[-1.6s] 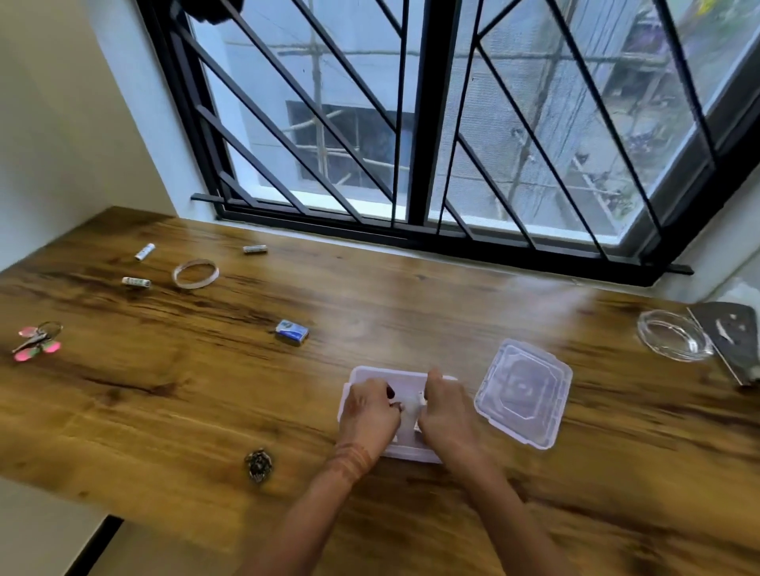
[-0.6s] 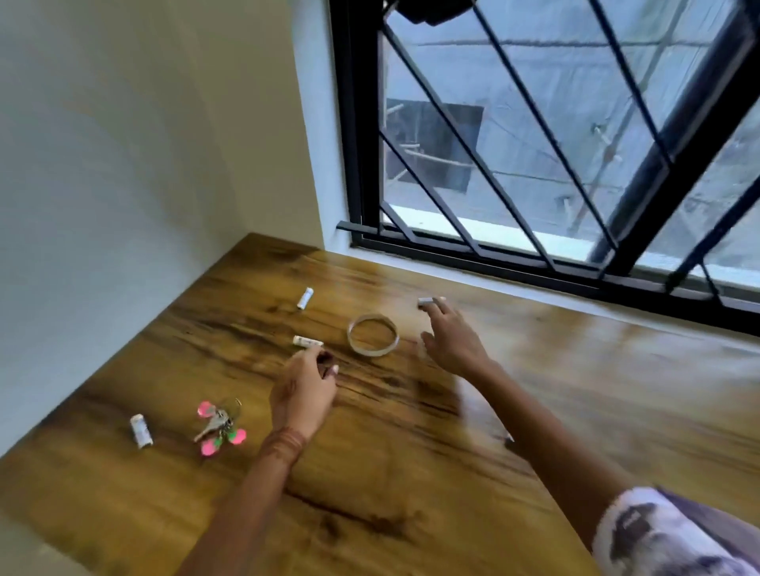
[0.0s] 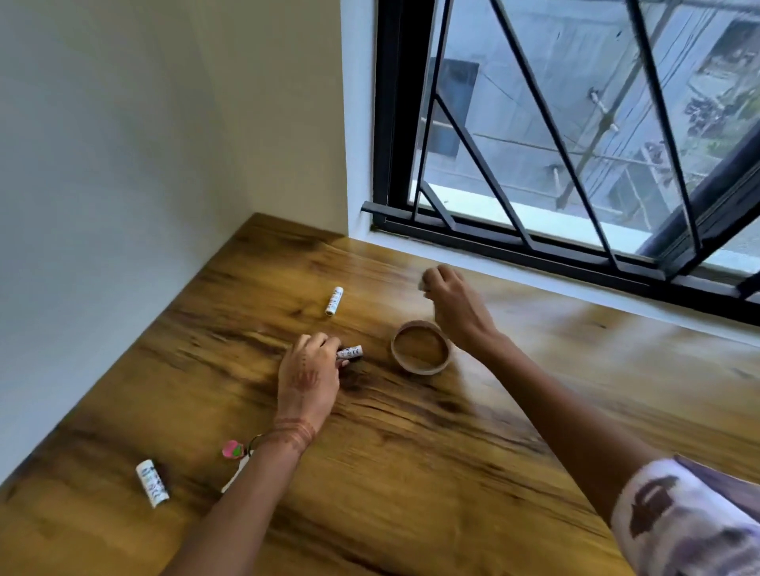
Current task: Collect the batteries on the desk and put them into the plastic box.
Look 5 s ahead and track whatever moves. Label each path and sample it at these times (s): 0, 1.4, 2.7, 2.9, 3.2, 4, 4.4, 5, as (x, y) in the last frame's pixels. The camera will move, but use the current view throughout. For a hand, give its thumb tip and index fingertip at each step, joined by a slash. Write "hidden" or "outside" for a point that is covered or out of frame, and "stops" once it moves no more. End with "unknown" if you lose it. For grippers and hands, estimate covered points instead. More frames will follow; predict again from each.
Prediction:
white AA battery: (423, 285) (346, 386) hidden hidden hidden hidden hidden hidden
white AA battery: (335, 300) (343, 374) hidden hidden hidden hidden hidden hidden
white AA battery: (348, 353) (171, 461) hidden hidden hidden hidden hidden hidden
left hand: (338, 359)/(340, 349) (177, 470)/(164, 459) outside outside outside outside outside outside
right hand: (435, 292)/(424, 286) (344, 396)/(341, 376) outside outside outside outside outside outside

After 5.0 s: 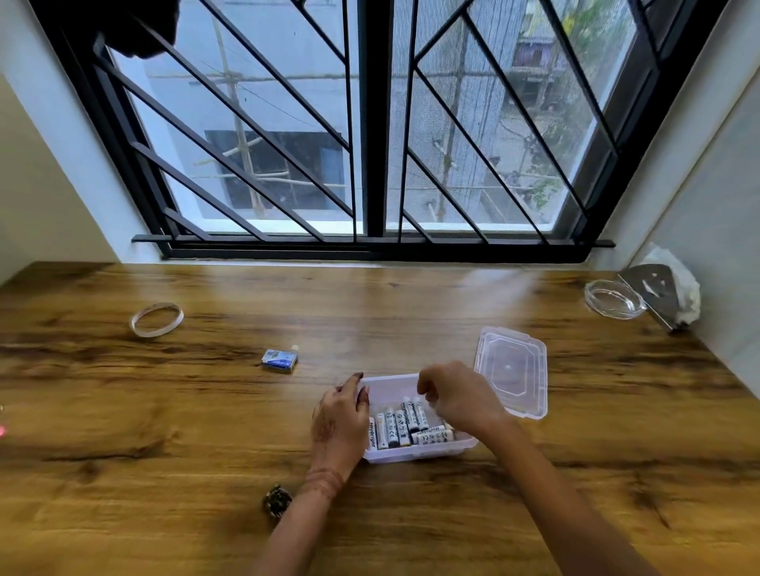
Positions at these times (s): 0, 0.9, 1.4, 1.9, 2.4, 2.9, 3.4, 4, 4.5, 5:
clear plastic box with red latches: (412, 419) (412, 419) (412, 419) (414, 425) (414, 426) (414, 426) (414, 426) (461, 387) (662, 384) (745, 363)
clear plastic lid: (512, 372) (510, 363) (420, 383) (414, 411) (415, 414) (414, 414) (414, 414) (464, 375) (675, 373) outside
left hand: (363, 383)/(358, 365) (363, 382)/(356, 364) (344, 377)/(364, 412) (370, 395)/(364, 387) (377, 404)/(363, 413) (377, 420)/(343, 395) (372, 418)/(346, 391) (420, 372)/(396, 331) (617, 353)/(621, 337) (694, 341)/(701, 328)
right hand: (437, 389)/(418, 387) (497, 396)/(494, 380) (479, 361)/(465, 366) (460, 379)/(459, 376) (461, 386)/(451, 398) (449, 409)/(470, 384) (458, 405)/(468, 382) (509, 390)/(517, 387) (723, 418)/(714, 421) outside

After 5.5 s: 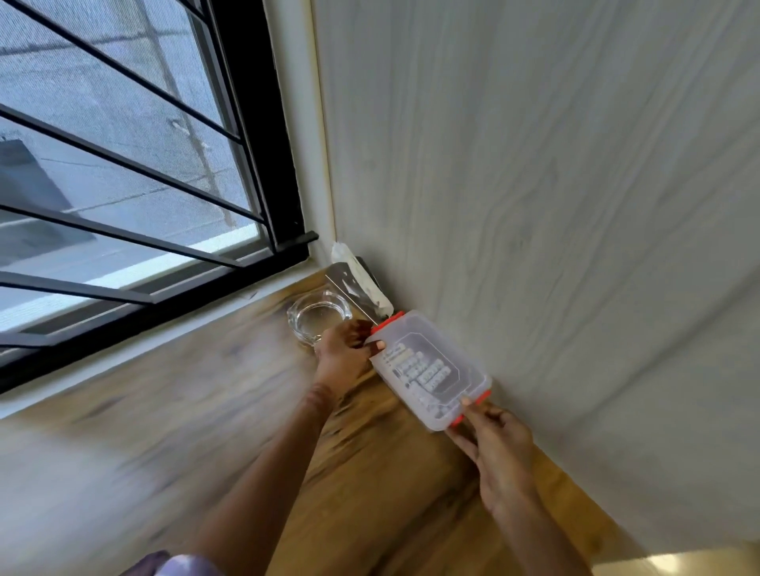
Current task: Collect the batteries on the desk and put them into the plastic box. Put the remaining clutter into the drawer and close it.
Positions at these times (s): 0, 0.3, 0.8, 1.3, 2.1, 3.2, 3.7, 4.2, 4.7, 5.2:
clear plastic box with red latches: (427, 372) (427, 369) (424, 358) (424, 333) stops
clear plastic lid: (430, 367) (429, 364) (426, 351) (426, 319) stops
left hand: (382, 343)/(372, 327) (377, 340)/(367, 327) (295, 420)/(298, 401) outside unknown
right hand: (461, 400)/(462, 402) (461, 398)/(467, 394) (408, 430)/(454, 395) outside unknown

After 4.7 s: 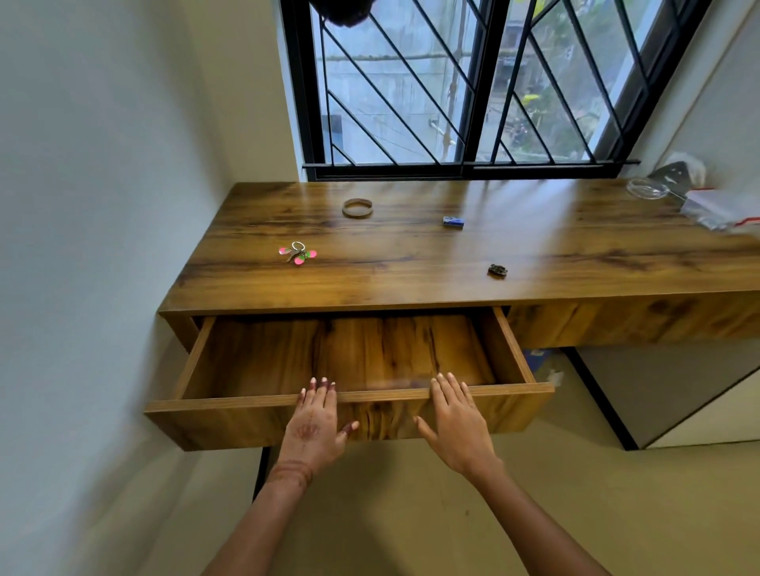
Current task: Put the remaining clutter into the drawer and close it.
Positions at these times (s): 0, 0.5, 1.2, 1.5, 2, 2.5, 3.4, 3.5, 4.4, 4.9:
keys with pink and green keychain: (297, 253) (297, 253) (297, 253) (297, 253) (305, 255) (317, 258) (411, 398) (412, 392) (406, 376) (406, 376)
small dark metal ornament: (498, 271) (498, 271) (498, 271) (491, 270) (481, 269) (456, 266) (447, 377) stops
wooden desk drawer: (351, 382) (349, 399) (354, 392) stops
left hand: (356, 415)/(334, 373) (357, 469)/(330, 419) (361, 327)/(334, 296) (317, 269)/(304, 251) (305, 257)/(299, 254) (320, 259)/(320, 253) (412, 377)/(410, 371) (417, 373)/(411, 362) (369, 237)/(361, 225) (361, 219)/(351, 212)
right hand: (413, 411)/(431, 373) (420, 461)/(440, 414) (454, 309)/(469, 289) (477, 268)/(486, 252) (488, 280)/(484, 269) (457, 275)/(454, 262) (440, 380)/(441, 366) (440, 379)/(442, 363) (431, 242)/(439, 233) (455, 230)/(452, 215)

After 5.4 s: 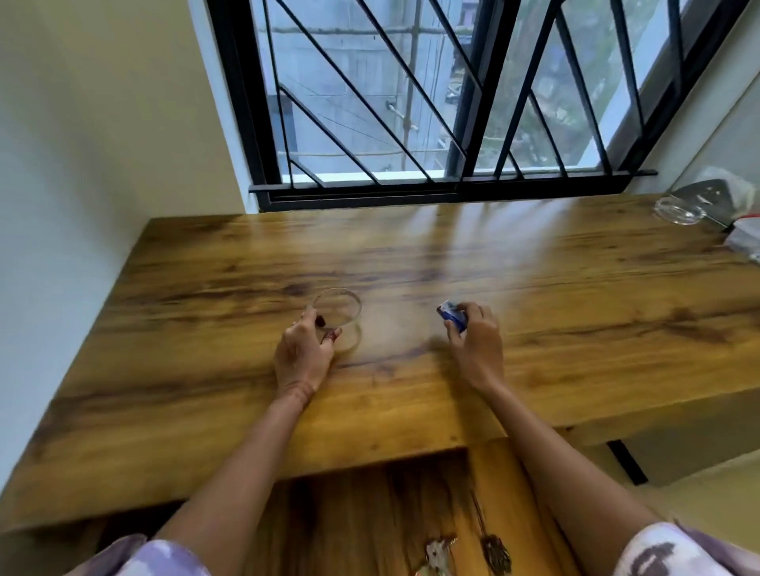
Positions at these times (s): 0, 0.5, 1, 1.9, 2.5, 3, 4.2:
beige bangle: (335, 309) (284, 571) outside outside outside outside hidden
small blue and white eraser: (452, 315) (401, 574) outside outside outside outside hidden
wooden desk drawer: (356, 523) (356, 523) (356, 523) (364, 534) (361, 515) (359, 481) (351, 465)
left hand: (337, 326)/(321, 314) outside outside outside outside outside/(295, 500) (313, 469)/(297, 434)
right hand: (451, 324)/(456, 308) (385, 575)/(396, 552) outside/(375, 557) outside outside (401, 556)/(408, 491) (396, 450)/(397, 421)

